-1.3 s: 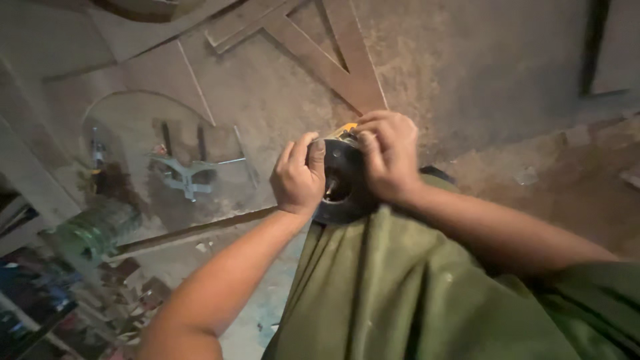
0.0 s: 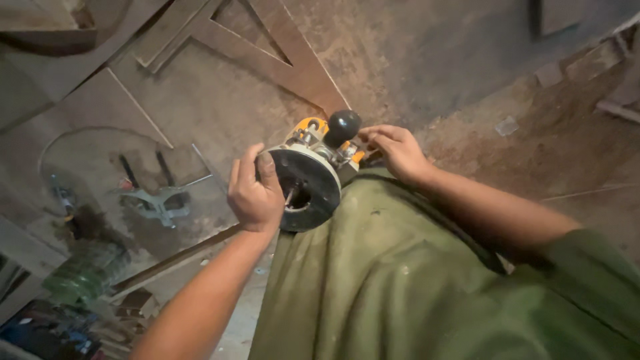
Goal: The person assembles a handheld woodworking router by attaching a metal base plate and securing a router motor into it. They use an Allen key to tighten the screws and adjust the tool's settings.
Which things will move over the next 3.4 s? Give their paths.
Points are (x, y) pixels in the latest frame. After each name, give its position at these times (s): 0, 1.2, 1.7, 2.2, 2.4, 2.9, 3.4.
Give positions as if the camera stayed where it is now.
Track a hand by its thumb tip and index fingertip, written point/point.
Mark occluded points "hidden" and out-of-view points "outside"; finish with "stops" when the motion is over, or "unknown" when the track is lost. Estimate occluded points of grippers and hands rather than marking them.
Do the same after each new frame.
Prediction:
yellow plunge router with black base: (315, 167) (308, 156) (311, 175) (302, 200) (301, 203) (294, 197) (301, 200)
left hand: (269, 151)/(262, 142) (260, 150)/(255, 140) (262, 159)/(258, 150) (238, 199)/(245, 187) (242, 197)/(249, 184) (235, 195)/(242, 183) (244, 192)/(251, 181)
right hand: (370, 137)/(360, 133) (361, 149)/(346, 142) (366, 197)/(334, 182) (343, 175)/(313, 145) (343, 176)/(314, 150) (342, 154)/(319, 121) (359, 175)/(341, 164)

